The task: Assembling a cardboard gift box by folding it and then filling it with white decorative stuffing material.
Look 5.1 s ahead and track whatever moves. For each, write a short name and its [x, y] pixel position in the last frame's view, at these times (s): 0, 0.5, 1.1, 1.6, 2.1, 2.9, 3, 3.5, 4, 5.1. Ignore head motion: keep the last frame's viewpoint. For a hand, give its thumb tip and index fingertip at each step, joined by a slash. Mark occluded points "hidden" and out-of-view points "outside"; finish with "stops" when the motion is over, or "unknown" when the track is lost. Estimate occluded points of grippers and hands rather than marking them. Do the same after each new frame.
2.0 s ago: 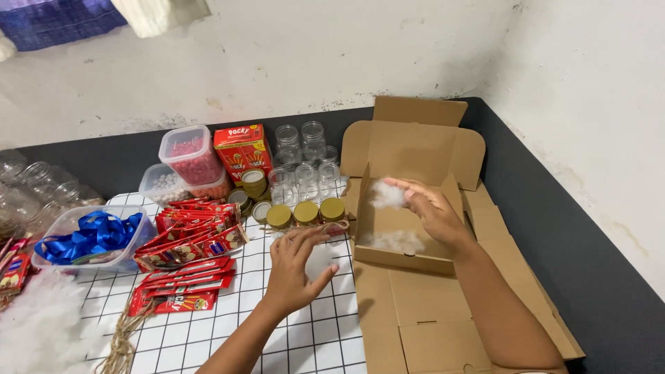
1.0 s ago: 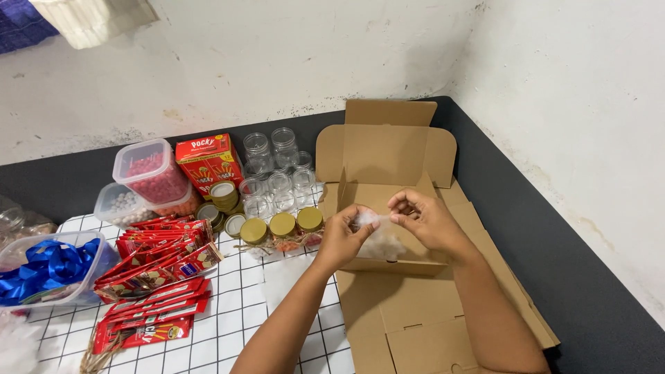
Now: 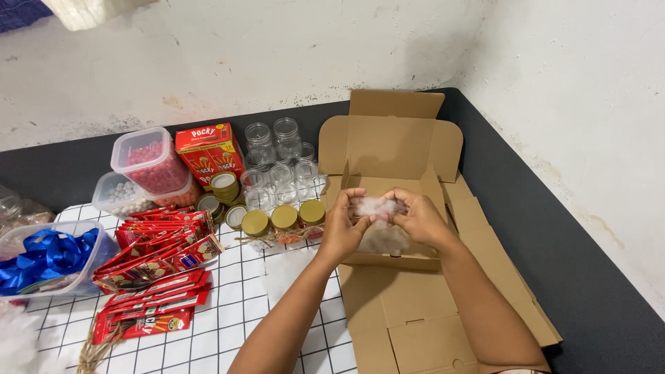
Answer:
white stuffing tuft: [376, 208] [388, 211] [391, 216] [411, 244] [418, 250] stops
white stuffing clump: [283, 272] [283, 272] [283, 272] [283, 272] [283, 272] [283, 272] [295, 283] [271, 293] [290, 298] [283, 283]
white stuffing tuft: hidden hidden hidden hidden hidden hidden hidden hidden [321, 263] [359, 209]
left hand: [372, 217]/[361, 192] [376, 219]/[365, 203] [377, 223]/[362, 195] [402, 254]/[401, 243] [397, 263]/[394, 255] [314, 310]/[313, 268] [299, 312]/[307, 266] [305, 288]/[279, 237] [294, 286]/[303, 274] [361, 217]/[356, 199]
right hand: [380, 219]/[379, 204] [378, 217]/[377, 211] [373, 225]/[371, 217] [418, 261]/[408, 244] [422, 256]/[415, 252] [398, 221]/[394, 214] [379, 228]/[375, 220] [302, 295]/[283, 279] [336, 262]/[325, 252] [362, 212]/[360, 199]

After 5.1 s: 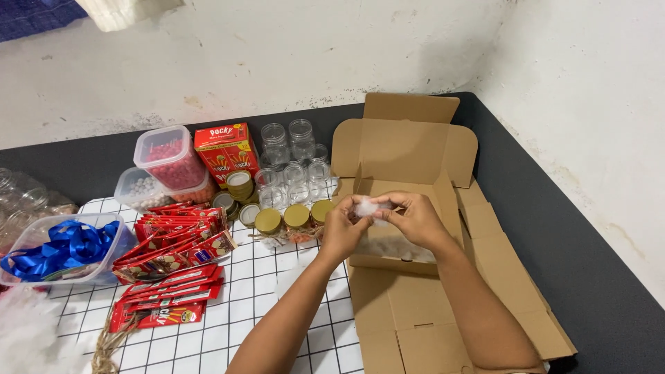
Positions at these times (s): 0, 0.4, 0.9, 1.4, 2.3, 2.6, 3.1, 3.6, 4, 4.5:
white stuffing tuft: [371, 210] [373, 205] [369, 214] [371, 219] [331, 204] [330, 206] [340, 207] [359, 209] stops
left hand: [373, 219]/[368, 200] [366, 215]/[363, 200] [371, 221]/[370, 214] [371, 226]/[360, 203] [337, 201]/[318, 179] [339, 204]/[320, 181] [346, 203]/[329, 182] [366, 218]/[357, 194] [366, 216]/[359, 198] [362, 208]/[349, 192]
right hand: [374, 213]/[372, 201] [399, 197]/[395, 185] [390, 203]/[388, 197] [383, 206]/[381, 203] [370, 227]/[368, 205] [377, 234]/[367, 235] [374, 232]/[357, 232] [372, 212]/[366, 198] [378, 209]/[373, 193] [366, 220]/[366, 189]

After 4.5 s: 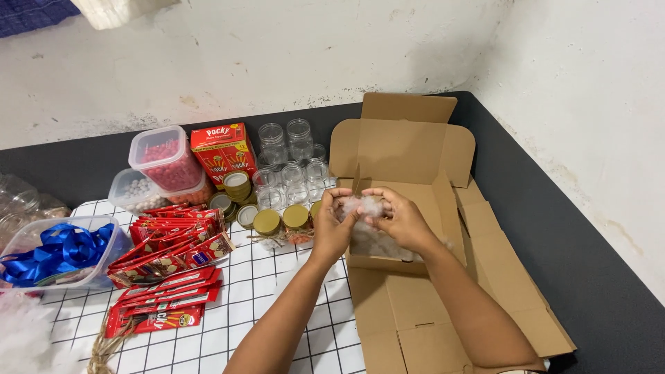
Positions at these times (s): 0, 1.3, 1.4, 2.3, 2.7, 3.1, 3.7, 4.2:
white stuffing tuft: [362, 207] [380, 216] [387, 217] [376, 226] [377, 233] [364, 235] [376, 227] hidden
left hand: [361, 208]/[349, 192] [368, 216]/[358, 196] [369, 216]/[366, 194] [341, 201]/[350, 189] [288, 188]/[294, 175] [282, 188]/[287, 176] [293, 191]/[300, 178] [346, 248]/[348, 221]
right hand: [365, 220]/[365, 189] [384, 210]/[380, 204] [392, 206]/[388, 201] [395, 235]/[385, 234] [399, 242]/[387, 226] [384, 236]/[379, 236] [328, 289]/[315, 280] [359, 239]/[356, 230]

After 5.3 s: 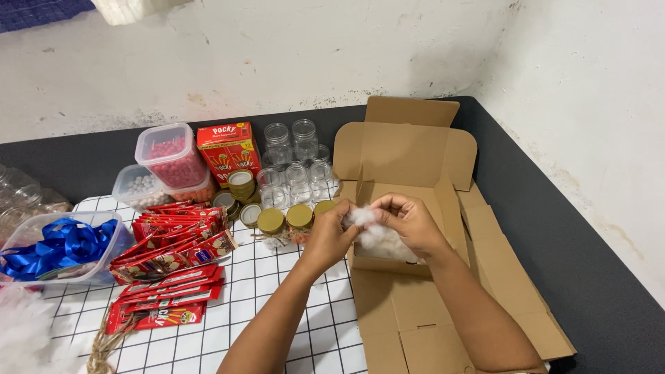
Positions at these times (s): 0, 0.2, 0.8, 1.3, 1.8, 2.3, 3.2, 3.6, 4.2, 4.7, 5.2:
white stuffing tuft: [366, 223] [376, 213] [366, 210] [371, 220] [361, 212] [365, 214] [361, 226] [367, 224] [374, 209] [378, 209] [381, 207]
left hand: [364, 227]/[358, 218] [369, 221]/[363, 204] [363, 212]/[361, 204] [368, 221]/[364, 206] [372, 228]/[354, 190] [362, 227]/[346, 189] [375, 237]/[362, 218] [365, 224]/[359, 205] [354, 213]/[336, 186] [355, 215]/[341, 188] [362, 223]/[341, 186]
right hand: [368, 213]/[368, 207] [388, 197]/[387, 194] [376, 204]/[378, 199] [381, 200]/[383, 192] [371, 214]/[373, 185] [379, 214]/[378, 189] [365, 224]/[366, 214] [370, 212]/[369, 204] [361, 218]/[363, 197] [367, 216]/[369, 205] [364, 211]/[366, 199]

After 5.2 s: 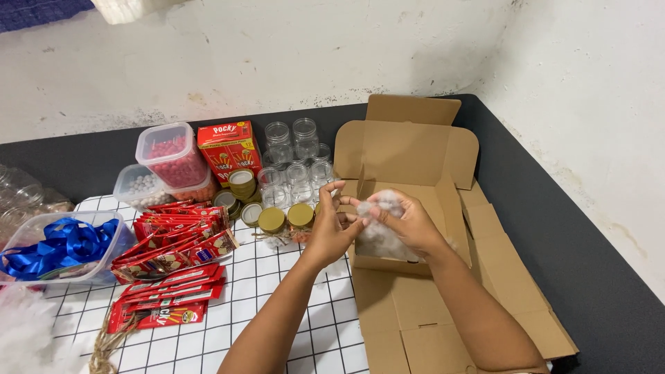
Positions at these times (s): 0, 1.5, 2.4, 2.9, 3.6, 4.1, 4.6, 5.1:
white stuffing clump: [332, 270] [332, 270] [332, 270] [323, 254] [351, 211] stops
white stuffing tuft: [381, 207] [414, 227] [401, 236] [420, 233] stops
left hand: [363, 222]/[342, 186] [319, 198]/[287, 161] [301, 193]/[269, 159] [305, 194]/[275, 160] [356, 213]/[351, 189] [357, 212]/[354, 192] [363, 213]/[357, 203] [359, 216]/[356, 212]
right hand: [365, 210]/[366, 198] [434, 230]/[422, 218] [425, 228]/[415, 226] [330, 264]/[323, 266] [361, 213]/[356, 200] [379, 197]/[379, 184] [378, 195]/[378, 182] [357, 209]/[356, 188]

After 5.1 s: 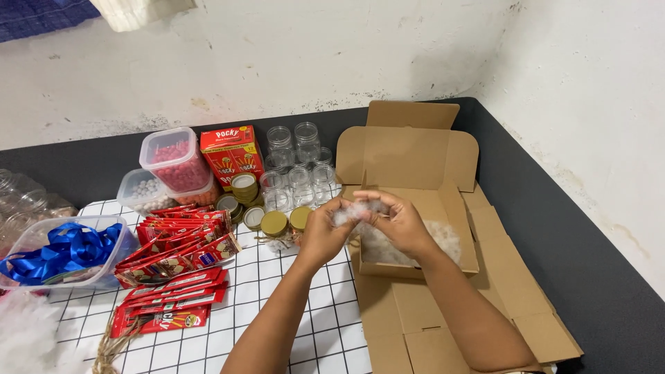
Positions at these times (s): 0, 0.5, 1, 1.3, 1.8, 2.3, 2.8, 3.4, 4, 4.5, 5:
white stuffing clump: [356, 211] [319, 206] [302, 202] [297, 202] [338, 210] [357, 214] [358, 223] [365, 219] [347, 214] [337, 210] [333, 210]
left hand: [360, 218]/[357, 215] [345, 208]/[329, 178] [335, 201]/[321, 175] [327, 197]/[318, 173] [348, 218]/[342, 188] [352, 218]/[346, 193] [357, 222]/[349, 194] [366, 225]/[356, 201] [359, 218]/[350, 195] [353, 213]/[344, 190] [352, 213]/[343, 190]
right hand: [358, 211]/[357, 191] [385, 200]/[380, 194] [371, 201]/[369, 190] [373, 240]/[370, 220] [366, 207]/[357, 183] [391, 201]/[386, 194] [380, 214]/[377, 209] [382, 214]/[378, 202] [425, 192]/[422, 187] [431, 212]/[426, 207] [443, 214]/[431, 212]

